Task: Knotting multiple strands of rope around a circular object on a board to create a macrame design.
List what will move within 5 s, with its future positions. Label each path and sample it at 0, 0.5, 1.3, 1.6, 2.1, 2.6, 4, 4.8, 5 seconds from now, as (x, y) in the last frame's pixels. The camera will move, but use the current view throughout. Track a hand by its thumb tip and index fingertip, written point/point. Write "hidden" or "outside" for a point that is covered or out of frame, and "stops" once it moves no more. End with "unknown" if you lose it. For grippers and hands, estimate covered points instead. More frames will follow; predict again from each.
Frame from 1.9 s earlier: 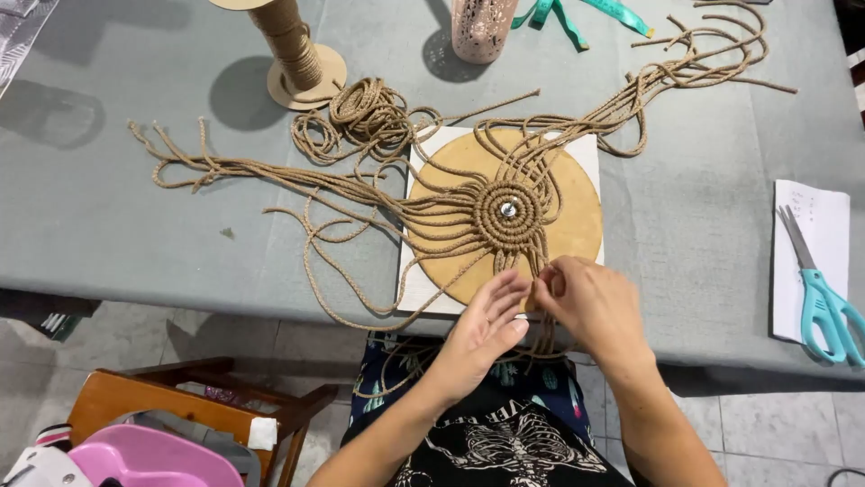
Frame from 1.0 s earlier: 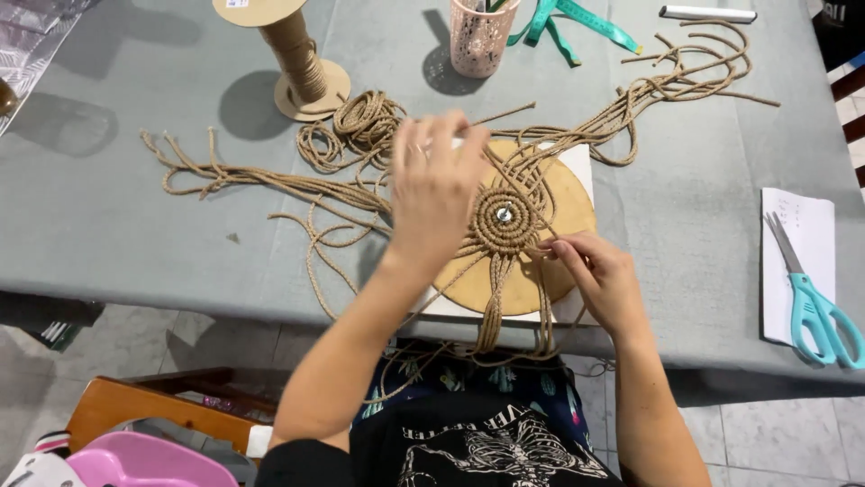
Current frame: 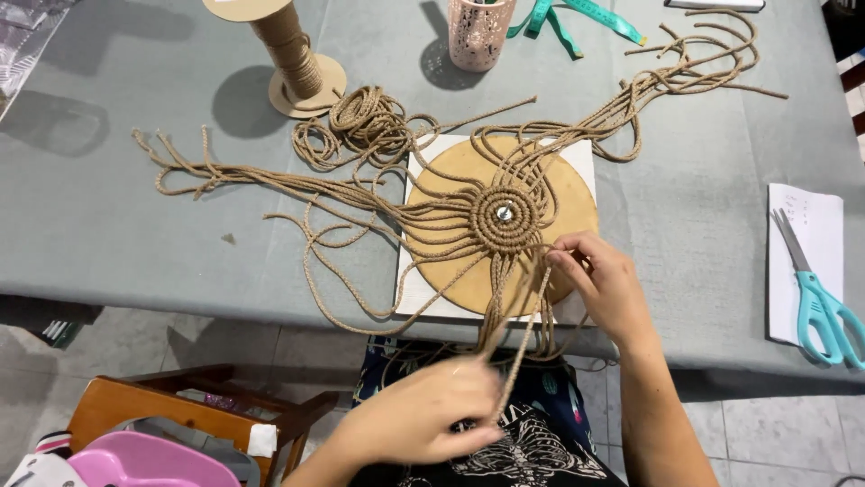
left hand: (503, 438)/(479, 426) (546, 276)/(538, 248) (507, 251)/(516, 252) (506, 265)/(500, 271) (502, 289)/(502, 284) (540, 257)/(539, 240) (546, 281)/(527, 257) (524, 266)/(514, 270) (538, 302)/(531, 297)
right hand: (551, 257)/(549, 254) (548, 247)/(546, 252) (547, 257)/(540, 245) (531, 249)/(530, 240) (531, 244)/(533, 236) (550, 246)/(549, 236) (541, 246)/(538, 244) (536, 246)/(535, 231) (532, 239)/(535, 228)

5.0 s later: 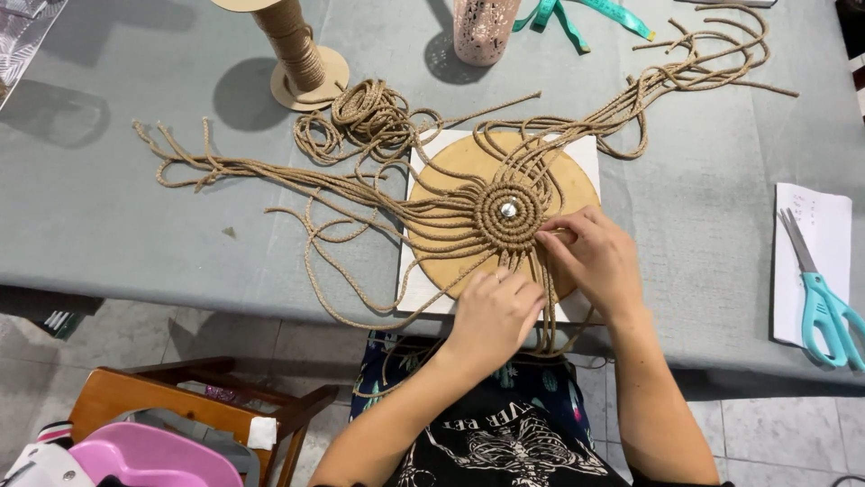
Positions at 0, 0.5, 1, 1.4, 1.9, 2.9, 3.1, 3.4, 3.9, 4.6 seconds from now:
left hand: (545, 302)/(537, 297) (523, 248)/(519, 241) (524, 247)/(520, 241) (537, 241)/(529, 233) (515, 314)/(512, 300) (466, 366)/(436, 340) (511, 368)/(493, 345) (395, 366)/(398, 362) (428, 316)/(391, 246) (375, 232)/(389, 212)
right hand: (539, 238)/(542, 227) (540, 254)/(542, 244) (535, 253)/(542, 247) (544, 243)/(544, 229) (576, 266)/(585, 236) (501, 259)/(531, 220) (507, 253)/(531, 212) (504, 250)/(532, 212) (504, 265)/(528, 209) (511, 274)/(535, 208)

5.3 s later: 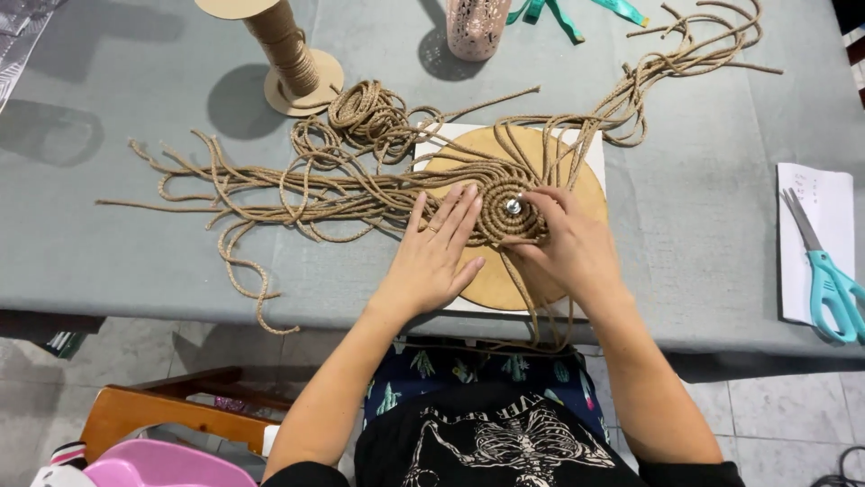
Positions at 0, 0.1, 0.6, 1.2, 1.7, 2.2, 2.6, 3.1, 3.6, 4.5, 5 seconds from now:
left hand: (487, 260)/(483, 200) (489, 261)/(486, 202) (502, 277)/(490, 207) (538, 374)/(546, 348) (533, 268)/(524, 235) (519, 278)/(518, 249) (373, 314)/(335, 298) (489, 268)/(497, 251) (506, 256)/(503, 243) (476, 247)/(487, 251) (428, 296)/(438, 287)
right hand: (511, 250)/(521, 197) (517, 257)/(523, 198) (522, 296)/(536, 289) (547, 280)/(543, 258) (543, 255)/(547, 232) (530, 276)/(529, 271) (539, 275)/(538, 276) (526, 279)/(537, 257) (528, 270)/(525, 243) (513, 248)/(515, 240) (511, 251)/(518, 244)

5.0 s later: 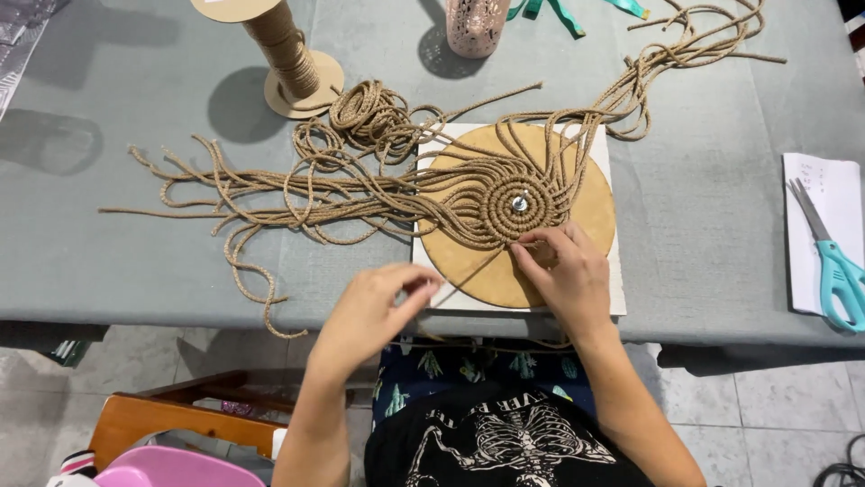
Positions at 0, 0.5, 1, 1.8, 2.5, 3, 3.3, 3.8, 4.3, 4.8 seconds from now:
left hand: (435, 296)/(444, 286) (524, 244)/(534, 236) (525, 243)/(522, 234) (431, 328)/(428, 339) (462, 255)/(458, 246) (505, 252)/(500, 249) (484, 252)/(480, 252) (525, 260)/(510, 253) (576, 361)/(575, 358) (546, 266)/(540, 236)
right hand: (516, 248)/(522, 240) (544, 254)/(543, 231) (535, 253)/(534, 244) (540, 254)/(537, 253) (540, 257)/(537, 242) (521, 249)/(523, 238) (518, 243)/(525, 239) (539, 289)/(555, 282) (563, 264)/(540, 256) (550, 250)/(556, 230)

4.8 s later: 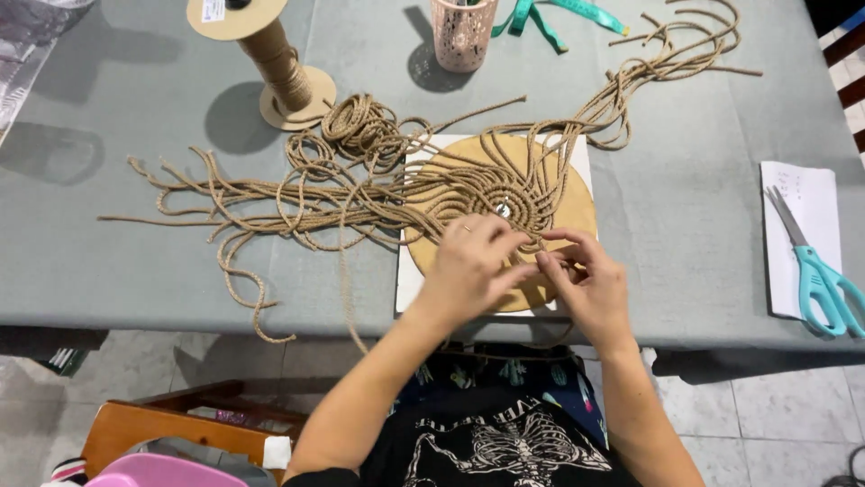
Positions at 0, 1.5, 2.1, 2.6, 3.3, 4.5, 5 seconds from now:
left hand: (532, 272)/(526, 243) (470, 260)/(463, 256) (500, 265)/(497, 258) (483, 296)/(472, 296) (520, 246)/(523, 231) (459, 358)/(458, 358) (514, 286)/(505, 258)
right hand: (537, 257)/(542, 237) (546, 273)/(551, 264) (523, 259)/(519, 247) (513, 251)/(520, 247) (527, 255)/(532, 239) (531, 252)/(529, 257) (520, 253)/(522, 256)

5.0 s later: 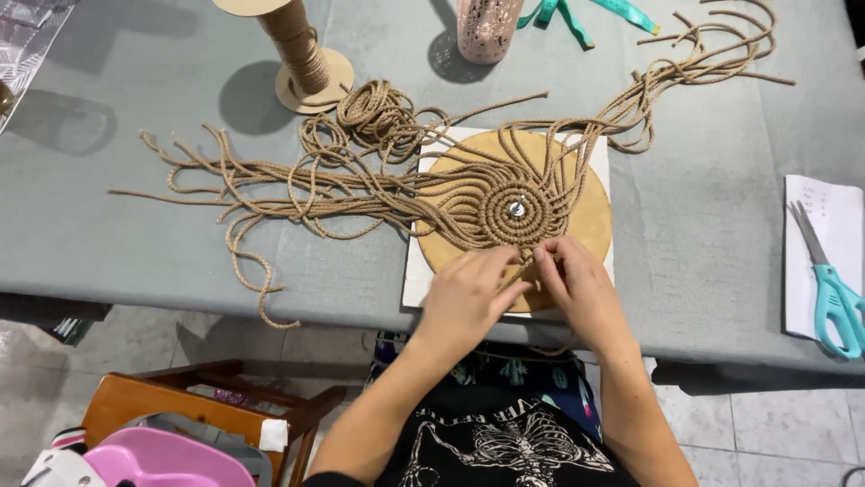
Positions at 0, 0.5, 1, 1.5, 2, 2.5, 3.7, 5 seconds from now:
left hand: (527, 285)/(519, 255) (512, 269)/(505, 252) (500, 288)/(502, 291) (518, 248)/(513, 242) (518, 248)/(514, 246) (520, 264)/(508, 261) (517, 242)/(509, 191) (529, 248)/(529, 191)
right hand: (535, 251)/(537, 255) (534, 261)/(537, 250) (537, 245)/(543, 240) (531, 257)/(536, 251) (525, 261)/(534, 259) (533, 254)/(536, 244) (537, 253)/(543, 225) (509, 262)/(529, 204)

